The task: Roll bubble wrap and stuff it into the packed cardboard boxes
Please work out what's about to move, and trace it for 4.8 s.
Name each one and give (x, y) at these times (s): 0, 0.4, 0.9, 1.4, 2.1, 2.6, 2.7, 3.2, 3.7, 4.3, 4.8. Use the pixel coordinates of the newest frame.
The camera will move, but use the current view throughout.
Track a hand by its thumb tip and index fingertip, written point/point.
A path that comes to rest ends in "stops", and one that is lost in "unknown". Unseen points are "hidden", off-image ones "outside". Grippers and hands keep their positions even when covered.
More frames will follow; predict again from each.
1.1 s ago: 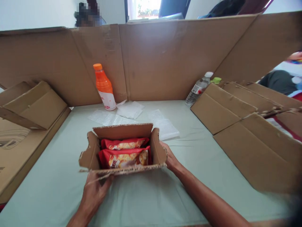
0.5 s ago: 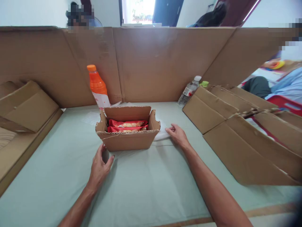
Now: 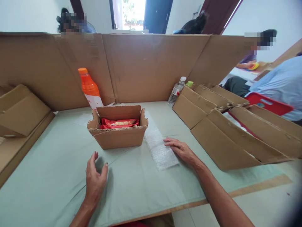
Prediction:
bubble wrap strip: (159, 145) (155, 143) (159, 158) (158, 160) (155, 157) (154, 155) (154, 155) (152, 164) (151, 173) (146, 181) (143, 174)
left hand: (106, 163)/(97, 151) (137, 180)/(143, 169) (157, 193)/(160, 183) (153, 193)/(159, 184) (145, 182)/(150, 168) (145, 170)/(144, 155) (145, 170)/(144, 156) (145, 176)/(148, 167) (144, 187)/(148, 177) (139, 190)/(142, 177) (131, 182)/(124, 166)
right hand: (168, 146)/(165, 145) (167, 158)/(160, 154) (166, 163)/(160, 162) (166, 139)/(161, 134) (166, 171)/(162, 167) (163, 183)/(158, 174) (162, 179)/(157, 173) (167, 180)/(162, 175) (161, 186)/(154, 182) (157, 190)/(150, 182) (149, 180)/(145, 174)

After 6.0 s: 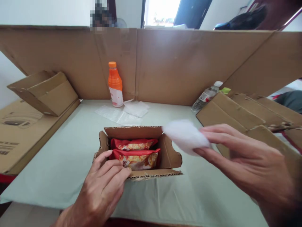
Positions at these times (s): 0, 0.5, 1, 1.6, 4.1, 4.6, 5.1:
open cardboard box with red snack packs: (136, 153) (129, 160) (129, 153) (150, 137) hidden hidden (207, 116)
bubble wrap strip: (186, 136) (142, 159) (142, 163) (142, 163) hidden hidden hidden
open cardboard box with red and white snack packs: (46, 93) (46, 93) (46, 93) (46, 93) (43, 85) (50, 94) (70, 129)
left hand: (120, 175)/(131, 171) (110, 193)/(119, 195) (101, 185)/(101, 179) (129, 156)/(124, 148) (43, 89)/(39, 74) (40, 109)/(42, 95) (43, 169)/(20, 156)
right hand: (197, 147)/(192, 142) (153, 155)/(154, 160) (167, 143)/(162, 141) (172, 160)/(173, 158) unknown

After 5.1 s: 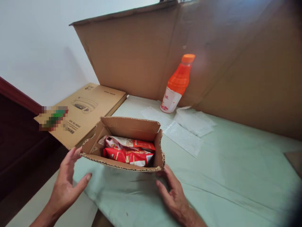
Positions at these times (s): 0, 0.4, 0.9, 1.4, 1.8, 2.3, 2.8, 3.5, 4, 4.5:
open cardboard box with red and white snack packs: (126, 146) (127, 144) (127, 143) (127, 143) (130, 144) (134, 144) (169, 115) (165, 118) stops
bubble wrap strip: (175, 131) (175, 131) (177, 129) (228, 183) (208, 189) (260, 204) (260, 204) outside hidden hidden
left hand: (92, 171)/(79, 148) (114, 164)/(110, 162) unknown
right hand: (158, 180)/(158, 162) (161, 183)/(159, 165) (202, 153)/(191, 147) outside/(215, 216) (182, 175)/(179, 170) (173, 185)/(176, 159) (186, 135)/(183, 127) outside outside outside

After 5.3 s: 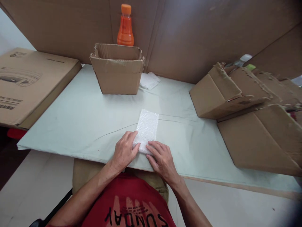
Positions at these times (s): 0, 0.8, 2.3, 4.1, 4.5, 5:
open cardboard box with red and white snack packs: (118, 69) (118, 69) (118, 69) (117, 109) (101, 112) (95, 105)
bubble wrap strip: (147, 131) (142, 136) (140, 145) (184, 98) (126, 102) (129, 108)
left hand: (137, 143)/(139, 133) (135, 150)/(140, 136) (129, 145)/(126, 128) (91, 129)/(96, 112) (89, 130)/(91, 113) (91, 128)/(89, 109)
right hand: (150, 153)/(146, 147) (150, 152)/(146, 145) (143, 145)/(140, 143) (176, 97)/(180, 92) (128, 101)/(131, 104) (130, 106)/(128, 108)

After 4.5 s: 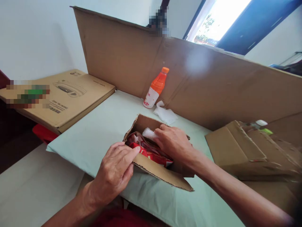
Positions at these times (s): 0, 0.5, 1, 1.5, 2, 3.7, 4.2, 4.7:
open cardboard box with red and white snack packs: (156, 153) (158, 150) (155, 147) (190, 167) (185, 165) (281, 216) stops
bubble wrap strip: (150, 134) (149, 139) (182, 160) (182, 160) (182, 160) hidden hidden hidden
left hand: (129, 160)/(143, 149) (131, 159)/(144, 147) (124, 153)/(120, 142) (154, 158)/(153, 150) (159, 165)/(151, 158) outside (171, 163)/(176, 155) (161, 205)/(172, 194)
right hand: (157, 137)/(158, 140) (157, 142)/(154, 142) (172, 178)/(173, 163) (192, 197)/(195, 191) (200, 207)/(220, 184) outside unknown

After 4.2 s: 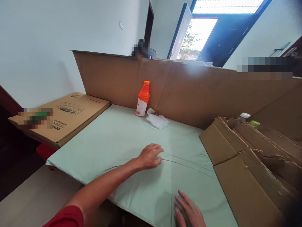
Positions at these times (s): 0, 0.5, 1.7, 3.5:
bubble wrap strip: hidden hidden outside (158, 116)
left hand: (160, 163)/(164, 155) (155, 211)/(164, 196) (161, 209)/(167, 203) (160, 143)/(161, 141)

